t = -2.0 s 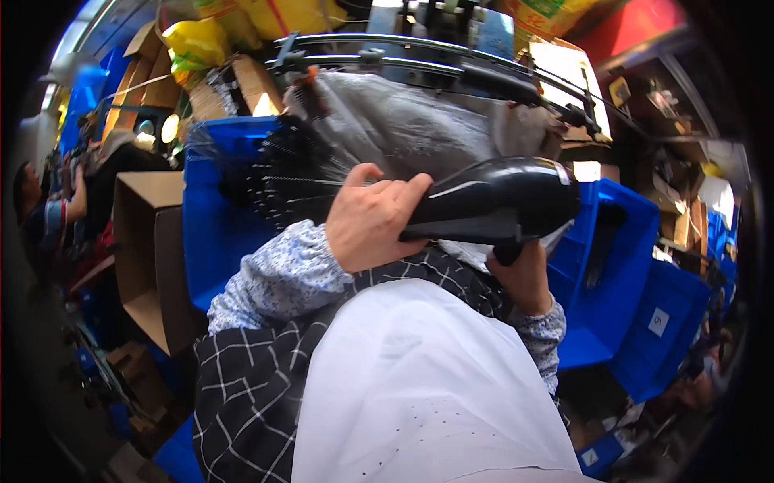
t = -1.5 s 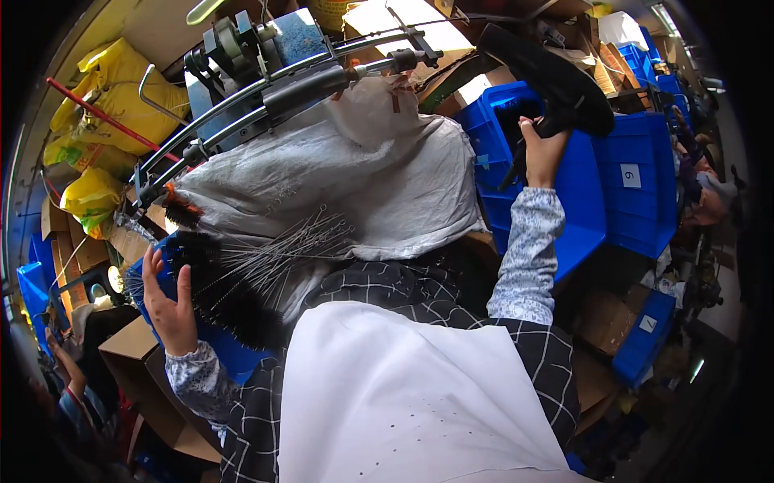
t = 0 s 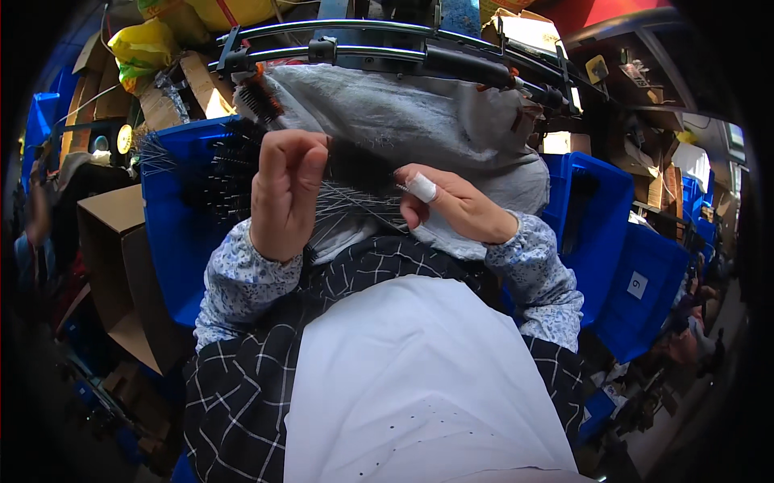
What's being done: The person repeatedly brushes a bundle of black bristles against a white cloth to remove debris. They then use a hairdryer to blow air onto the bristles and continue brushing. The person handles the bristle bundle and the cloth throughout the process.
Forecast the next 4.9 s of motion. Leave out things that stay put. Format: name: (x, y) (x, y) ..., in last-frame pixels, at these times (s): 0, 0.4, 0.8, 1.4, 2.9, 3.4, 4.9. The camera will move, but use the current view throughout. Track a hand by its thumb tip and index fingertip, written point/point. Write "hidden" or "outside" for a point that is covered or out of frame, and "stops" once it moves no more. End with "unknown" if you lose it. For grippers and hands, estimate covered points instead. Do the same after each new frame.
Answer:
black wire-stem bottle brush: (365, 169) (479, 22) (464, 10) (463, 11) (456, 5) (457, 2) (474, 8)
black wire-stem bottle brush: hidden hidden hidden (247, 207) (243, 193) (240, 184) (230, 164)
left hand: (319, 156)/(317, 145) (248, 212)/(242, 201) (255, 222)/(250, 215) (220, 209)/(221, 205) (181, 186)/(196, 172) (176, 179)/(192, 165) (171, 160)/(187, 148)
right hand: (416, 184)/(390, 192) (496, 36)/(498, 24) (478, 18)/(480, 8) (478, 19)/(478, 10) (480, 15)/(469, 1) (483, 31)/(495, 17) (506, 25)/(508, 18)

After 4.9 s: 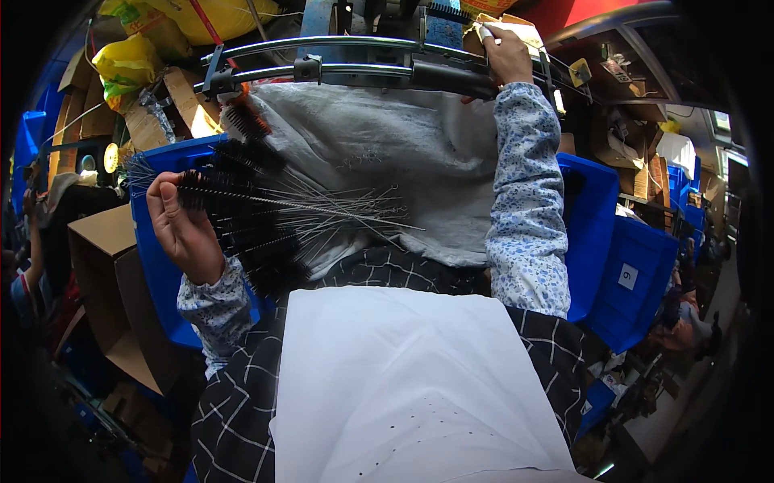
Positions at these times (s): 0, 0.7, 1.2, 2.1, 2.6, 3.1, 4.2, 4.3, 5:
black wire-stem bottle brush: (452, 14) (438, 92) (420, 176) (420, 176) (420, 176) (420, 176) (420, 176) hidden hidden
black wire-stem bottle brush: (220, 191) (357, 163) (442, 21) (440, 13) (414, 8) (369, 1) (439, 143) (419, 176) (419, 176)
black wire-stem bottle brush: hidden hidden (252, 159) (168, 179) (168, 179) (183, 167) (311, 113) (354, 119) (434, 19)
left hand: (163, 189)/(177, 176) (322, 146)/(332, 143) (245, 146)/(236, 145) (111, 167)/(125, 155) (109, 172)/(121, 154) (124, 155)/(135, 142) (256, 88)/(271, 85) (309, 97)/(320, 94) (208, 180)/(208, 185)
right hand: (484, 32)/(487, 24) (378, 181)/(365, 172) (457, 29)/(459, 19) (473, 42)/(488, 25) (446, 33)/(456, 16) (405, 22)/(413, 11) (484, 129)/(478, 105) (405, 153)/(391, 132) (449, 26)/(450, 16)

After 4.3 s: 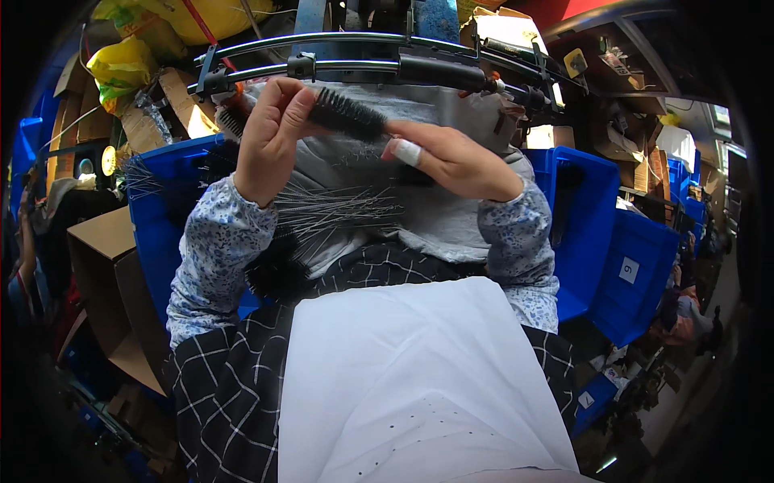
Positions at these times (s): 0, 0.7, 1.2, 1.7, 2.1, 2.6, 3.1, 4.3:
black wire-stem bottle brush: (351, 116) (433, 13) (429, 6) (419, 4) outside outside (460, 10) (426, 122)
black wire-stem bottle brush: hidden (227, 187) (193, 175) (98, 198) (103, 225) (137, 188) (218, 131) (438, 14)
left hand: (303, 95)/(315, 92) (204, 180)/(205, 185) (149, 168)/(158, 164) (45, 220)/(48, 199) (55, 244)/(59, 220) (88, 203)/(89, 177) (152, 128)/(168, 108) (197, 139)/(199, 145)
right hand: (401, 151)/(387, 130) (446, 21)/(447, 10) (450, 19)/outside (449, 30)/(460, 13) (426, 24)/(435, 9) (438, 26)/(448, 10) (502, 33)/(501, 29) (453, 25)/(449, 14)

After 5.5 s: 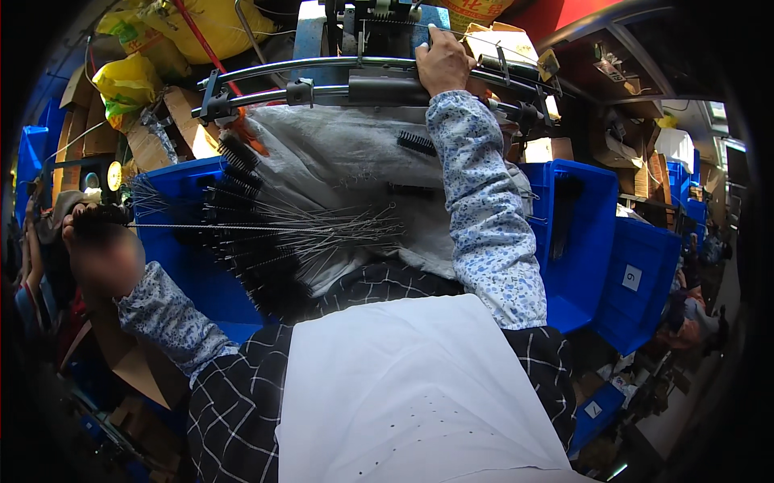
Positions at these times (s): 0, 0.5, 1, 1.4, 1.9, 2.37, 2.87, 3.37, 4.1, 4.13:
black wire-stem bottle brush: (389, 19) (369, 18) (435, 23) (413, 193) (413, 193) (413, 193) (413, 193) (413, 193) hidden hidden
black wire-stem bottle brush: (106, 225) (135, 192) (201, 144) (313, 124) (426, 34) (425, 30) (419, 25) (412, 23) (355, 19) (356, 19)
black wire-stem bottle brush: hidden hidden hidden hidden (232, 198) (226, 191) (202, 180) (194, 179) (109, 216) (109, 214)
left hand: (71, 235)/(72, 215) (91, 196)/(97, 176) (146, 135)/(155, 120) (255, 109)/(269, 100) (211, 186)/(207, 191) (195, 176)/(198, 181) (165, 164)/(177, 160) (152, 167)/(159, 170) (85, 209)/(77, 211) (87, 207)/(79, 208)
right hand: (424, 43)/(432, 28) (405, 40)/(414, 31) (477, 35)/(484, 31) (435, 150)/(426, 127) (440, 41)/(441, 31) (438, 39)/(435, 29) (445, 38)/(444, 17) (441, 48)/(449, 31) (390, 42)/(400, 26) (393, 42)/(402, 27)

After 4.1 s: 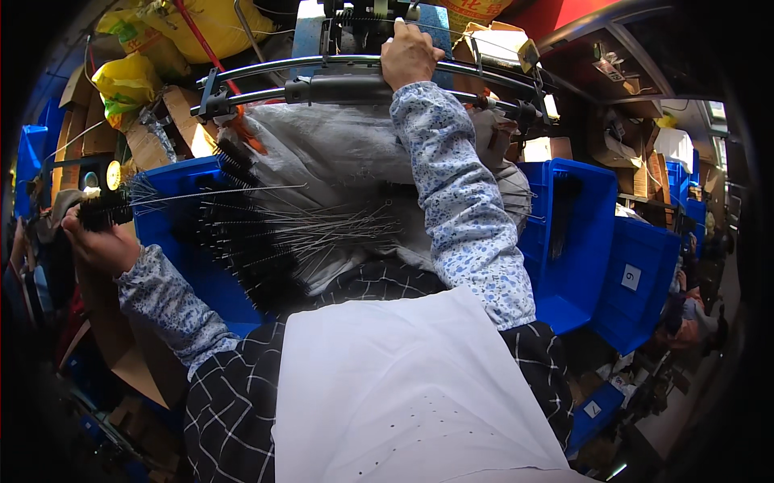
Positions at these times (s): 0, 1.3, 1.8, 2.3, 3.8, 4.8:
black wire-stem bottle brush: (109, 210) (378, 70) (419, 29) (415, 24) (401, 22) hidden
black wire-stem bottle brush: hidden hidden (234, 154) (208, 162) (121, 174) (338, 111)
left hand: (88, 203)/(79, 204) (236, 132)/(246, 136) (213, 142)/(217, 141) (186, 144)/(191, 149) (87, 182)/(82, 168) (263, 130)/(273, 127)
right hand: (391, 41)/(400, 26) (393, 90)/(390, 82) (432, 36)/(430, 25) (441, 35)/(429, 17) (431, 46)/(440, 30) (365, 111)/(356, 104)

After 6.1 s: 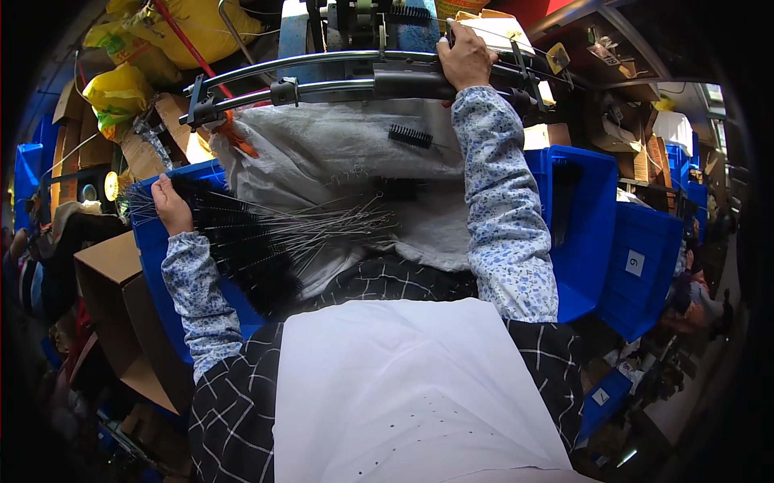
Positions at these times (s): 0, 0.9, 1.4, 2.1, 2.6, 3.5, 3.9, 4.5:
black wire-stem bottle brush: (409, 13) (339, 14) (404, 16) (391, 193) hidden hidden hidden hidden
black wire-stem bottle brush: (196, 193) (125, 201) (137, 185) (326, 119) (405, 23) (406, 15) (382, 11) (343, 13)
black wire-stem bottle brush: hidden hidden hidden hidden (232, 230) (146, 222) (109, 245) (137, 221)
left hand: (161, 177)/(169, 180) (86, 207)/(91, 189) (100, 187)/(105, 172) (266, 111)/(282, 107) (214, 225)/(210, 231) (105, 230)/(113, 215) (80, 255)/(75, 238) (97, 228)/(103, 210)
right hand: (440, 40)/(450, 22) (375, 32)/(381, 18) (435, 35)/(444, 19) (402, 134)/(391, 126) (420, 28)/(419, 17) (436, 38)/(450, 13) (416, 37)/(426, 17) (376, 35)/(384, 15)

